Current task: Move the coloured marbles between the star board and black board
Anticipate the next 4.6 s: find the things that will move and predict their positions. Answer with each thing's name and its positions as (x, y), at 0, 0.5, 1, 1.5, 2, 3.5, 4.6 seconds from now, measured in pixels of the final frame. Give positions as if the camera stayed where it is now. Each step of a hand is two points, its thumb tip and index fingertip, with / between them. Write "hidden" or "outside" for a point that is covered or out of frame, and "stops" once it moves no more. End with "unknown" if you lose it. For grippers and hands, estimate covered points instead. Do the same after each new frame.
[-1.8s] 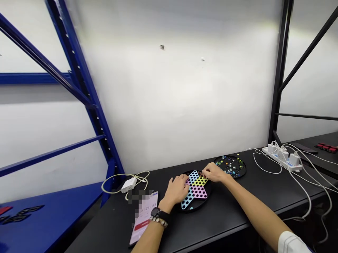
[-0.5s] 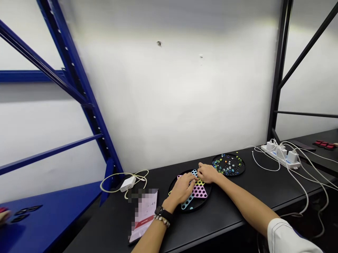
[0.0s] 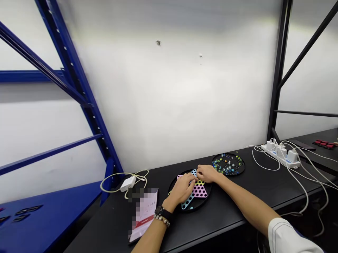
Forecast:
round star checkers board: (190, 190) (190, 190) (191, 189) (192, 192) (194, 195) (190, 176) (190, 175)
left hand: (195, 180)/(199, 183) (195, 180)/(199, 183) (196, 180)/(199, 184) (196, 180)/(199, 184) (196, 180)/(199, 183) (200, 187)/(200, 183) (200, 187)/(200, 188)
right hand: (197, 173)/(200, 177) (198, 173)/(199, 174) (198, 173)/(200, 177) (199, 173)/(203, 179) (201, 174)/(205, 180) (197, 177)/(196, 172) (226, 164)/(223, 163)

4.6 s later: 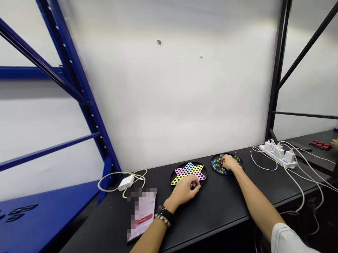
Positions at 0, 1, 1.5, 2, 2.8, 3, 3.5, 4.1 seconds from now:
handful of red marbles: hidden hidden hidden (224, 155) hidden hidden hidden (233, 154)
right hand: (224, 164)/(222, 163) (219, 161)/(220, 163) (219, 168)/(222, 167) (221, 152)/(224, 154) (216, 163)/(217, 161) (216, 163)/(216, 162) (216, 164)/(217, 163) (234, 145)/(232, 148)

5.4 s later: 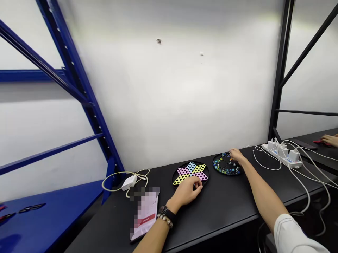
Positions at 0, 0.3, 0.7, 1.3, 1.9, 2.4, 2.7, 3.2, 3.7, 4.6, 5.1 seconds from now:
handful of red marbles: hidden (238, 148) (229, 154) hidden hidden hidden hidden (206, 171) stops
right hand: (230, 149)/(229, 153) (237, 141)/(237, 143) (225, 144)/(227, 149) (201, 168)/(204, 169) (200, 166)/(202, 168) (199, 167)/(201, 170) (198, 169)/(199, 171) (222, 154)/(222, 151) (236, 157)/(235, 156) (240, 142)/(241, 144) (222, 156)/(223, 157)

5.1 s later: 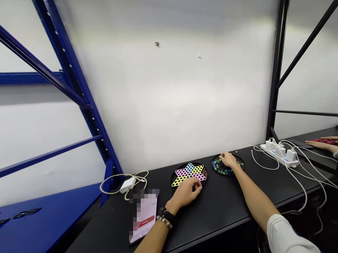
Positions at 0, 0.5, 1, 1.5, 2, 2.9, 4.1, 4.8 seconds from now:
handful of yellow marbles: (235, 150) (229, 152) (228, 154) (227, 156) (226, 157) hidden hidden hidden
left hand: (200, 187)/(201, 190) (200, 187)/(201, 189) (200, 188)/(200, 190) (201, 188)/(201, 190) (201, 187)/(201, 190) (200, 187)/(201, 190) (201, 187)/(201, 189) (193, 174)/(193, 176)
right hand: (221, 157)/(222, 157) (227, 146)/(225, 149) (220, 168)/(224, 168) (218, 164)/(221, 167) (222, 149)/(224, 154) (215, 164)/(220, 165) (234, 161)/(237, 161) (194, 167)/(198, 174)

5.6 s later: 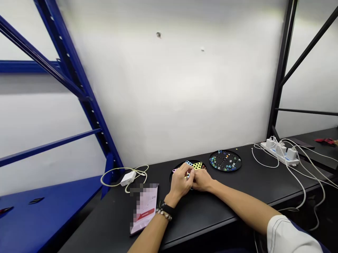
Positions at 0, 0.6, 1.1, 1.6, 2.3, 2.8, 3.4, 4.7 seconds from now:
handful of green marbles: hidden hidden hidden (229, 161) (226, 162) (233, 151) hidden hidden
right hand: (190, 181)/(189, 181) (196, 168)/(195, 166) (229, 166)/(229, 162) (226, 166)/(229, 162) (227, 168)/(226, 165) (230, 145)/(232, 145) (219, 154)/(221, 157) (208, 157)/(214, 163)

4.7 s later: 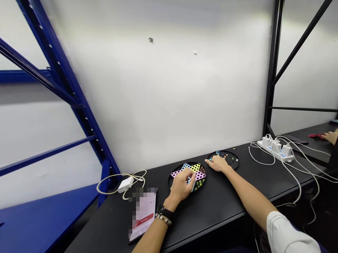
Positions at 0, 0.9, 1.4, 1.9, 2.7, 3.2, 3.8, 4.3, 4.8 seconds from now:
round star checkers board: (187, 177) (187, 177) (187, 177) (187, 177) (187, 177) (187, 177) (187, 177) (187, 178) (195, 192)
right hand: (206, 158)/(212, 164) (235, 157)/(237, 157) (230, 152)/(233, 155) (225, 147)/(224, 151) (214, 156)/(212, 154) (210, 157)/(211, 159) (209, 160)/(208, 159) (216, 143)/(217, 147) (193, 153)/(199, 159)

